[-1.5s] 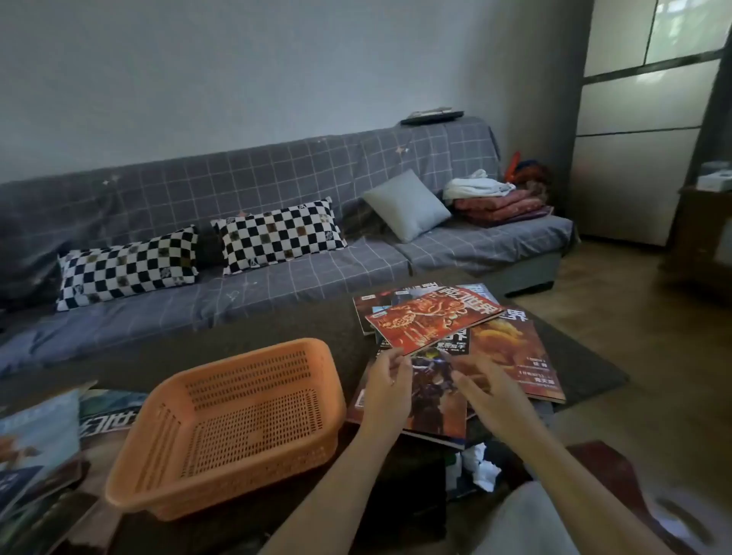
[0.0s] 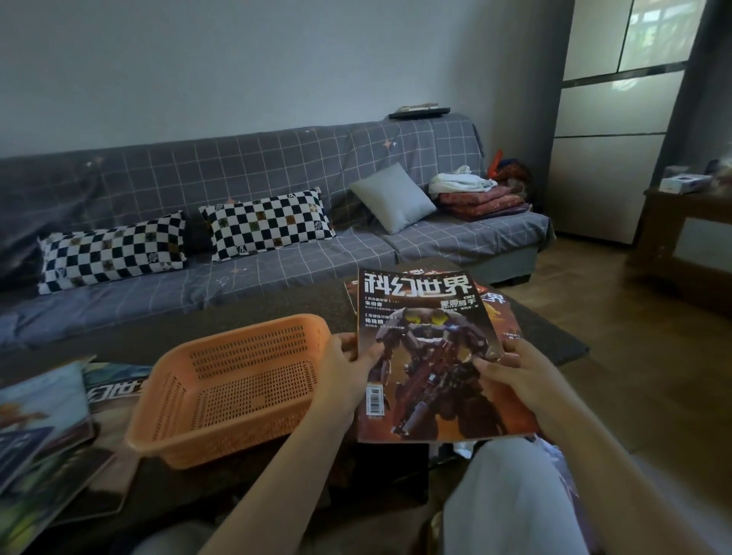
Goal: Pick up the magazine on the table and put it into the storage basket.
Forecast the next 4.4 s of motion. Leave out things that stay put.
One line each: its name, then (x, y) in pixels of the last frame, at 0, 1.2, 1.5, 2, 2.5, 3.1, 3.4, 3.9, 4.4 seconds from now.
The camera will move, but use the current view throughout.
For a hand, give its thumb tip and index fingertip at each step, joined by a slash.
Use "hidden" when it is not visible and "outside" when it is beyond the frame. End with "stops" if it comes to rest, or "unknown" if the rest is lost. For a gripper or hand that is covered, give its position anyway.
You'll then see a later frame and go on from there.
dark magazine with armored robot cover: (429, 355) (263, 354) (269, 371) (270, 368) (269, 367) (237, 371) stops
left hand: (379, 343)/(363, 337) (215, 356)/(203, 341) (220, 364)/(203, 364) (220, 368)/(213, 363) (227, 346)/(219, 343) (350, 293)/(343, 286) (389, 289)/(380, 288) (392, 291)/(379, 294) (386, 287)/(379, 284)
right hand: (470, 363)/(482, 347) (279, 344)/(297, 322) (287, 357)/(306, 337) (290, 350)/(306, 335) (286, 346)/(295, 340) (375, 297)/(379, 289) (423, 301)/(432, 298) (434, 303)/(456, 303) (441, 301)/(450, 306)

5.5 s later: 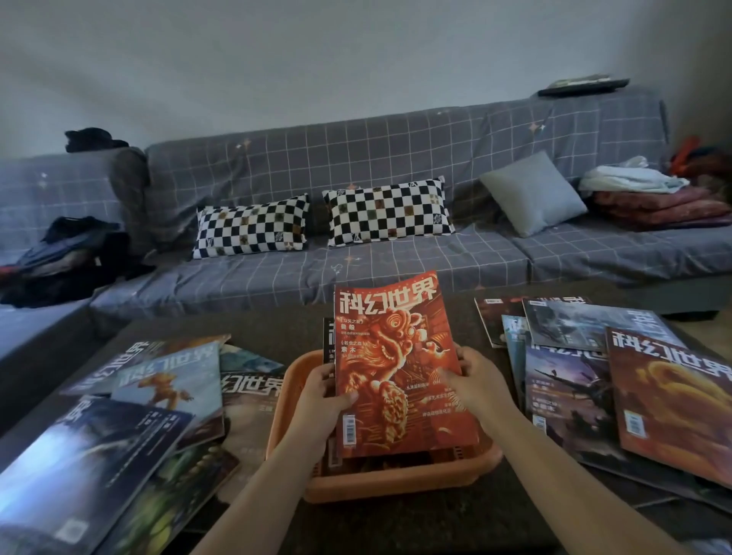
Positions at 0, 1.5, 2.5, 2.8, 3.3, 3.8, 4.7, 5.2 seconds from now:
red magazine with ornate cover: (397, 366) (377, 384) (377, 384) (377, 384) (377, 384) (377, 384) hidden hidden
orange magazine with golden dragon cover: (675, 398) (675, 398) (682, 411) (692, 407) (634, 360) (467, 335) (387, 381) (381, 390)
left hand: (357, 391)/(338, 367) (400, 368)/(384, 347) (647, 402)/(617, 387) (667, 411)/(644, 399) (581, 381)/(576, 372) (413, 372)/(405, 358) (341, 398)/(328, 388) (334, 404)/(342, 417)
right hand: (434, 365)/(441, 344) (441, 368)/(450, 351) outside outside (720, 416)/outside (520, 369)/(528, 343) (426, 393)/(436, 373) (425, 396)/(436, 373)

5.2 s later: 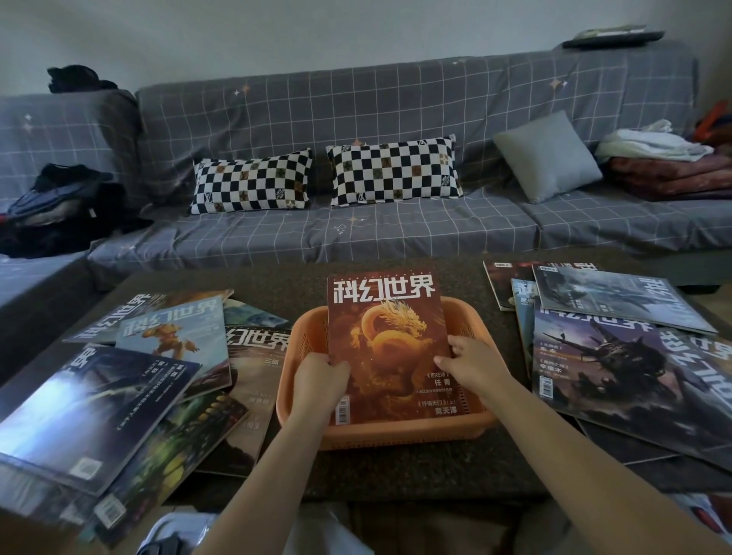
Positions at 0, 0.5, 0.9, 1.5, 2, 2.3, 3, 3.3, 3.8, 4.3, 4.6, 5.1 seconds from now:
purple magazine with spiked spaceship cover: (614, 368) (614, 368) (614, 368) (618, 369) (634, 393) (652, 378) (468, 317) (405, 324) (394, 340) stops
left hand: (342, 359)/(350, 371) (390, 330)/(370, 306) (515, 320)/(510, 306) (562, 361)/(542, 345) (585, 379)/(568, 370) (593, 366)/(588, 359) (401, 330)/(399, 307) (354, 341)/(341, 319) (346, 355)/(340, 343) (344, 353)/(351, 353) (349, 353)/(356, 348) (354, 344)/(349, 336)
right hand: (434, 354)/(445, 332) (449, 329)/(456, 310) (569, 331)/(565, 316) (657, 392)/(678, 379) (682, 430)/(691, 428) (674, 444)/(678, 441) (517, 343)/(520, 330) (448, 335)/(453, 325) (435, 360)/(442, 345) (430, 355)/(433, 357) (429, 355)/(432, 353) (426, 343)/(435, 339)

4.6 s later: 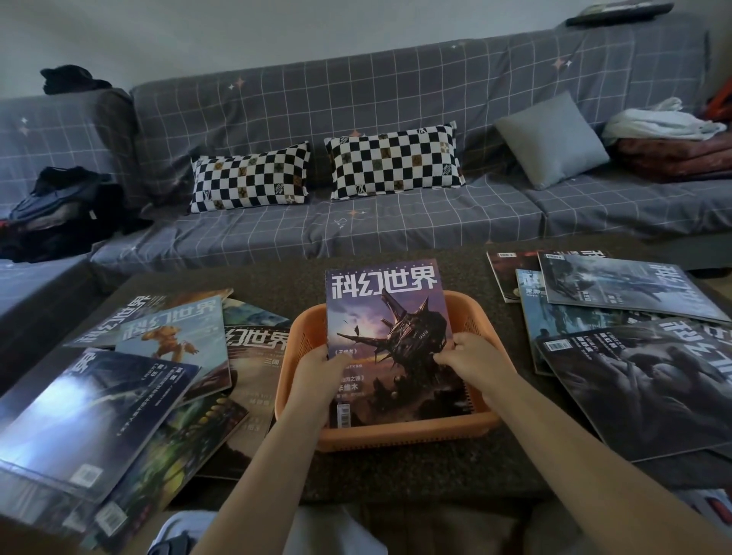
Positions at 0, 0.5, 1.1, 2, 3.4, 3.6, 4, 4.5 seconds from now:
dark gray magazine with figures cover: (646, 383) (646, 383) (646, 383) (606, 400) (447, 326) (420, 326) (401, 337) (391, 342)
left hand: (349, 352)/(357, 347) (354, 343)/(348, 335) (517, 332)/(514, 310) (604, 350)/(578, 328) (399, 322)/(389, 311) (367, 326)/(359, 318) (348, 343)/(339, 335) (351, 355)/(342, 344)
right hand: (431, 352)/(434, 350) (428, 340)/(438, 335) (564, 340)/(565, 322) (684, 424)/(724, 406) (514, 330)/(542, 286) (466, 320)/(491, 280) (438, 332)/(454, 293) (428, 337)/(435, 315)

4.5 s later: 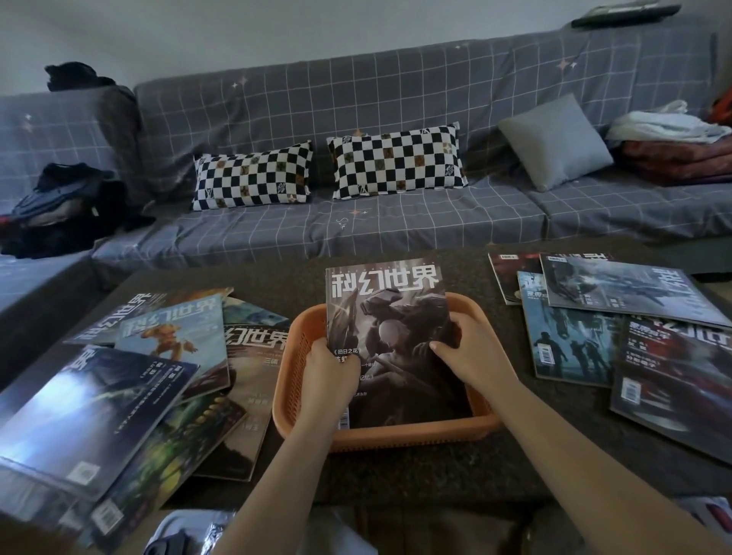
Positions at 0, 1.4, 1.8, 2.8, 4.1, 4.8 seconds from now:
orange-brown magazine with red robot cover: (684, 383) (684, 383) (680, 385) (692, 441) (395, 334) (393, 340)
left hand: (350, 355)/(341, 344) (580, 332)/(590, 321) (643, 371)/(635, 362) (664, 449)/(645, 431) (356, 360)/(335, 342) (345, 349)/(346, 346)
right hand: (427, 339)/(435, 317) (627, 364)/(631, 344) outside outside (438, 353)/(456, 331) (434, 343)/(441, 347)

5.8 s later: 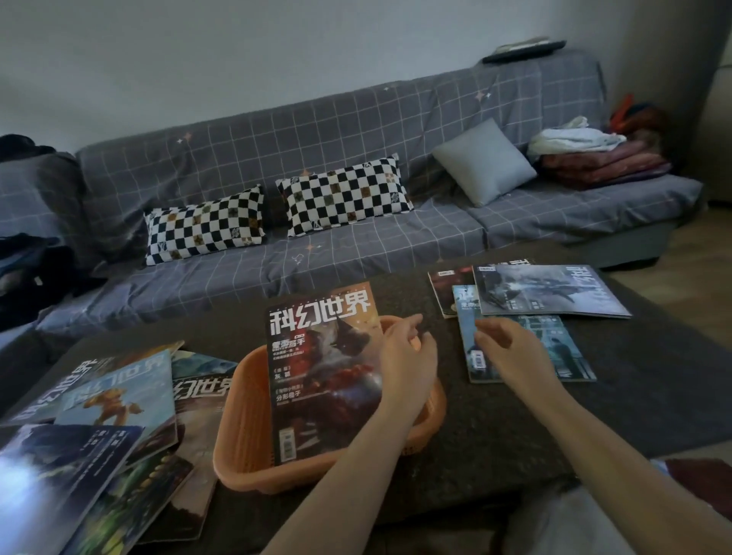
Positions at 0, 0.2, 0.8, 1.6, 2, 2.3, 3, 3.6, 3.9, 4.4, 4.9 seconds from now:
teal magazine with mech and people cover: (526, 334) (526, 334) (517, 336) (514, 373) (458, 358) (394, 336) (330, 360) (325, 371) stops
left hand: (425, 332)/(416, 309) (475, 324)/(463, 305) (486, 340)/(456, 333) (474, 386)/(459, 378) (405, 376)/(402, 374) (343, 368)/(339, 349) (284, 386)/(267, 361) (272, 381)/(279, 375) (283, 382)/(292, 372) (302, 384)/(295, 369) (347, 343)/(322, 306)
right hand: (475, 331)/(476, 318) (525, 335)/(527, 325) (568, 353)/(582, 346) (559, 406)/(558, 409) (508, 374)/(507, 358) (441, 354)/(446, 326) (371, 363)/(374, 344) (368, 363)/(364, 347) (364, 360)/(364, 342) (362, 363)/(363, 355) (390, 328)/(403, 299)

